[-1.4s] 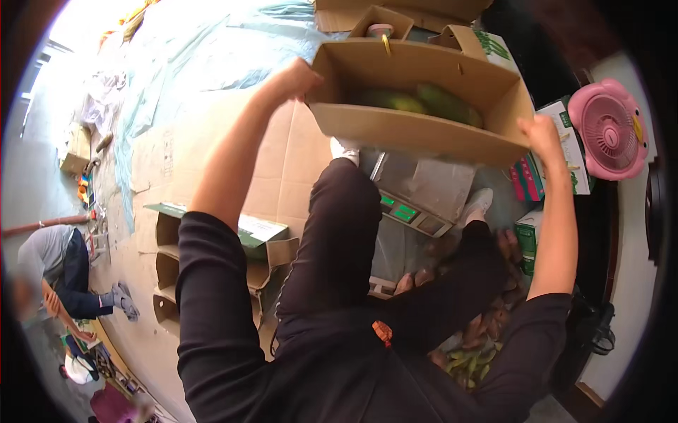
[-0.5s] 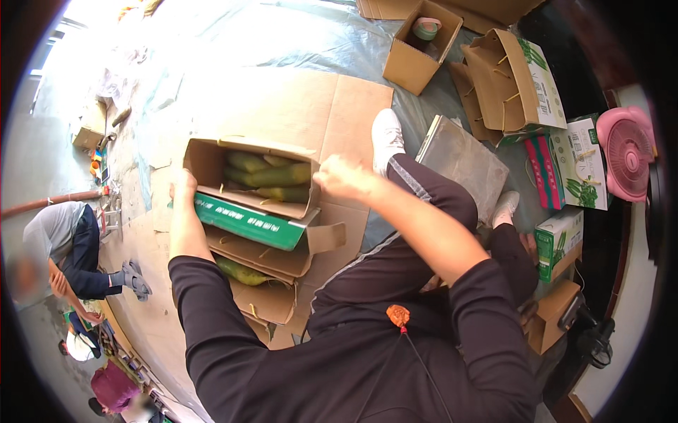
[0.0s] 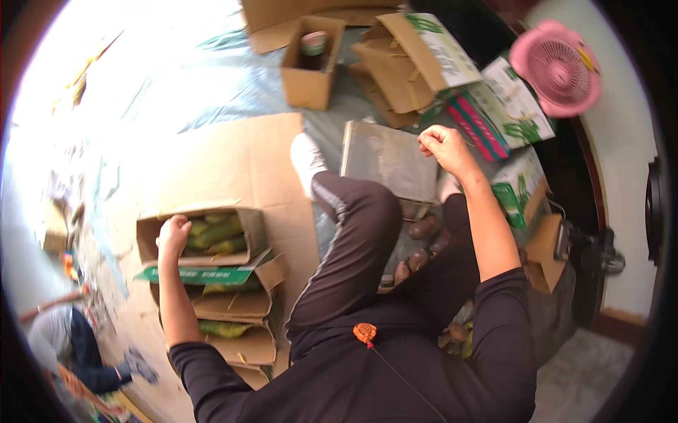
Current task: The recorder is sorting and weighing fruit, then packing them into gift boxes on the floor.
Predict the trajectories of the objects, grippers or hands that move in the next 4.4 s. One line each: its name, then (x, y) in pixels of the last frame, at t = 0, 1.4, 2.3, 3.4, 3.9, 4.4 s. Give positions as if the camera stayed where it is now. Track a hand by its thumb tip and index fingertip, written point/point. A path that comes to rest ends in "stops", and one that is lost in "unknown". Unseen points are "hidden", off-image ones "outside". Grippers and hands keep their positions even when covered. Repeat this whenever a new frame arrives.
cardboard gift box with green print: (418, 61) (418, 61) (432, 89) (412, 130) (399, 126) (397, 130)
left hand: (189, 225)/(185, 220) (418, 89)/(400, 86) (439, 97)/(432, 96) (385, 170)/(391, 160) (371, 167)/(376, 161) (371, 167)/(377, 157)
right hand: (422, 136)/(422, 141) (443, 205)/(439, 198) (440, 204)/(438, 198) (495, 268)/(495, 265) (438, 279)/(439, 277) (430, 270)/(431, 269)

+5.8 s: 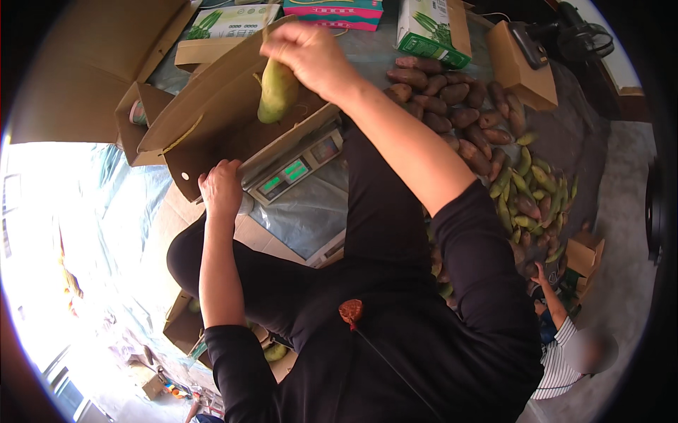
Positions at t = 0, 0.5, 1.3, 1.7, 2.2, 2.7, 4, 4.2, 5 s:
green radish with a long root: (276, 90) (290, 123) hidden hidden hidden hidden hidden hidden hidden
dark green radish: (403, 129) (403, 129) (403, 129) (403, 129) (414, 129) (454, 122) (278, 111) stops
right hand: (264, 50)/(266, 50) (281, 78)/(278, 70) (413, 171)/(413, 169) (407, 176)/(405, 178) (435, 168)/(433, 169) (469, 109)/(467, 108) (322, 59)/(320, 59) (396, 105)/(395, 107) (379, 200)/(385, 191)

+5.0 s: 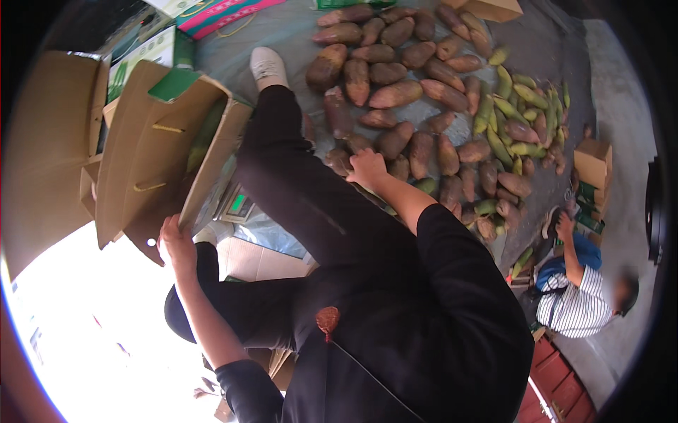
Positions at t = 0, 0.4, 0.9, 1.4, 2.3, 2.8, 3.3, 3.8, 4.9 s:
cardboard gift box with green print: (173, 153) (167, 157) (166, 161) (166, 161) (173, 157) (164, 166) (171, 160) (168, 158) (151, 178)
long green radish: (371, 196) (385, 191) (406, 185) (348, 88) hidden hidden hidden hidden hidden
curved green radish: hidden hidden hidden hidden (433, 242) (433, 242) (432, 248) (430, 207) (184, 176)
right hand: (353, 177)/(357, 165) (362, 178)/(364, 172) (403, 180)/(403, 168) (399, 83)/(408, 53) (348, 112)/(347, 103) (427, 221)/(429, 211) (430, 233)/(436, 219) (438, 202)/(443, 184) (142, 176)/(132, 148)

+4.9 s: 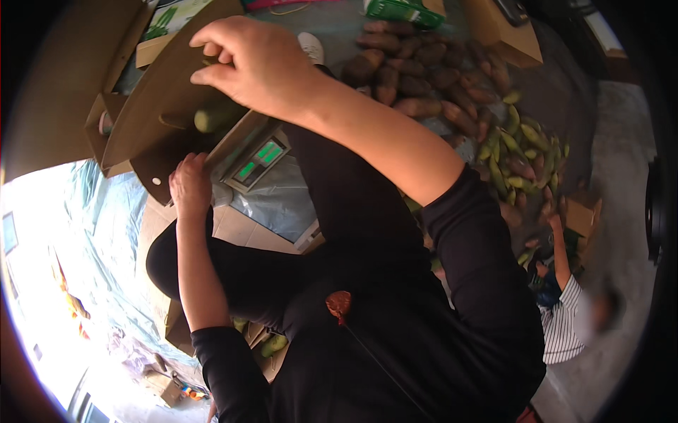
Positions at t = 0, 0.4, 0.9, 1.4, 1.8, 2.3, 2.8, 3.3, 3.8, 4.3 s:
cardboard gift box with green print: (180, 111) (204, 100) (203, 102) (202, 102) (202, 102) (203, 102) (204, 100) stops
curved green radish: (215, 118) (228, 103) stops
plump green radish: (424, 198) (424, 198) (424, 198) (424, 198) (424, 198) (424, 198) (424, 198) (424, 199) (430, 181) (414, 75)
right hand: (205, 78)/(208, 50) (416, 122)/(417, 115) (397, 221)/(395, 216) (387, 222)/(385, 220) (391, 221)/(391, 222) (427, 226)/(422, 221) (397, 214)/(392, 210) (390, 218)/(390, 218) (429, 190)/(434, 179) (442, 89)/(469, 67)

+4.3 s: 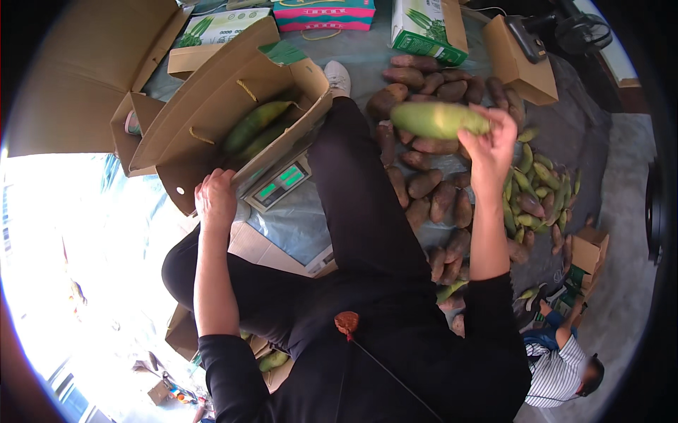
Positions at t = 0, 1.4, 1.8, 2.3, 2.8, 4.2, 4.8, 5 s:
cardboard gift box with green print: (235, 114) (210, 116) (212, 109) (216, 113) (229, 118) (215, 123) (213, 111) (189, 113)
slender green radish: (450, 290) (450, 290) (450, 290) (450, 290) (452, 297) (230, 138) hidden hidden
left hand: (228, 186)/(234, 177) (213, 184)/(212, 174) (205, 183)/(201, 174) (206, 186)/(203, 178) (216, 185)/(214, 175) (223, 180)/(221, 171) (218, 182)/(217, 170) (194, 191)/(192, 179)
right hand: (461, 133)/(487, 112) (455, 279)/(455, 279) (459, 286)/(460, 285) (465, 283)/(469, 280) (474, 279)/(474, 280) (301, 72)/(293, 61) (464, 256)/(465, 259) (460, 258)/(458, 265)

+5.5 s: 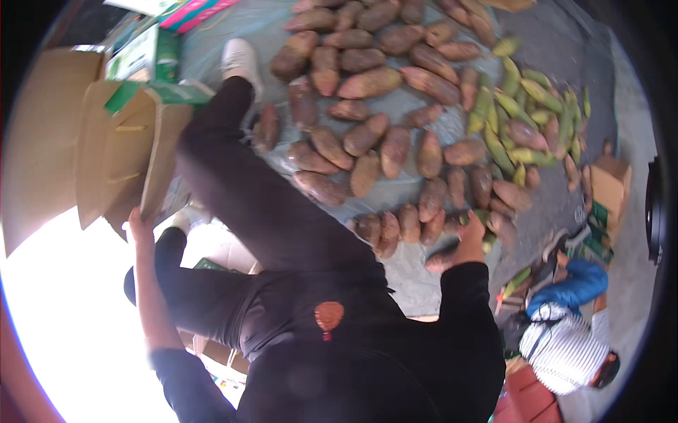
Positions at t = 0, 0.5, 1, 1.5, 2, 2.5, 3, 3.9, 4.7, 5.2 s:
cardboard gift box with green print: (132, 153) (132, 152) (133, 159) (131, 164) (136, 148) (124, 151) (114, 159) (129, 152) (127, 163) (128, 168)
long green radish: (474, 218) (438, 222) (228, 123) (118, 152) (160, 119) (160, 119) (160, 119) (160, 119) (160, 119) hidden
green radish with a pale tip: (488, 242) (488, 242) (488, 242) (488, 242) (488, 242) (488, 242) (481, 238) (452, 240) (188, 157) (94, 185)
left hand: (151, 214)/(146, 205) (153, 219)/(153, 212) (157, 215)/(159, 207) (158, 215)/(160, 209) (152, 212)/(153, 205) (147, 216)/(142, 205) (141, 215)/(134, 205) (153, 216)/(150, 212) (165, 217)/(151, 205) (165, 219)/(152, 209)
right hand: (468, 212)/(470, 216) (444, 201)/(436, 205) (330, 154)/(328, 123) (143, 125)/(135, 104) (341, 155)/(342, 149) (415, 206)/(416, 205) (484, 230)/(476, 238) (464, 233)/(454, 235) (346, 153)/(350, 117) (109, 144)/(123, 114)

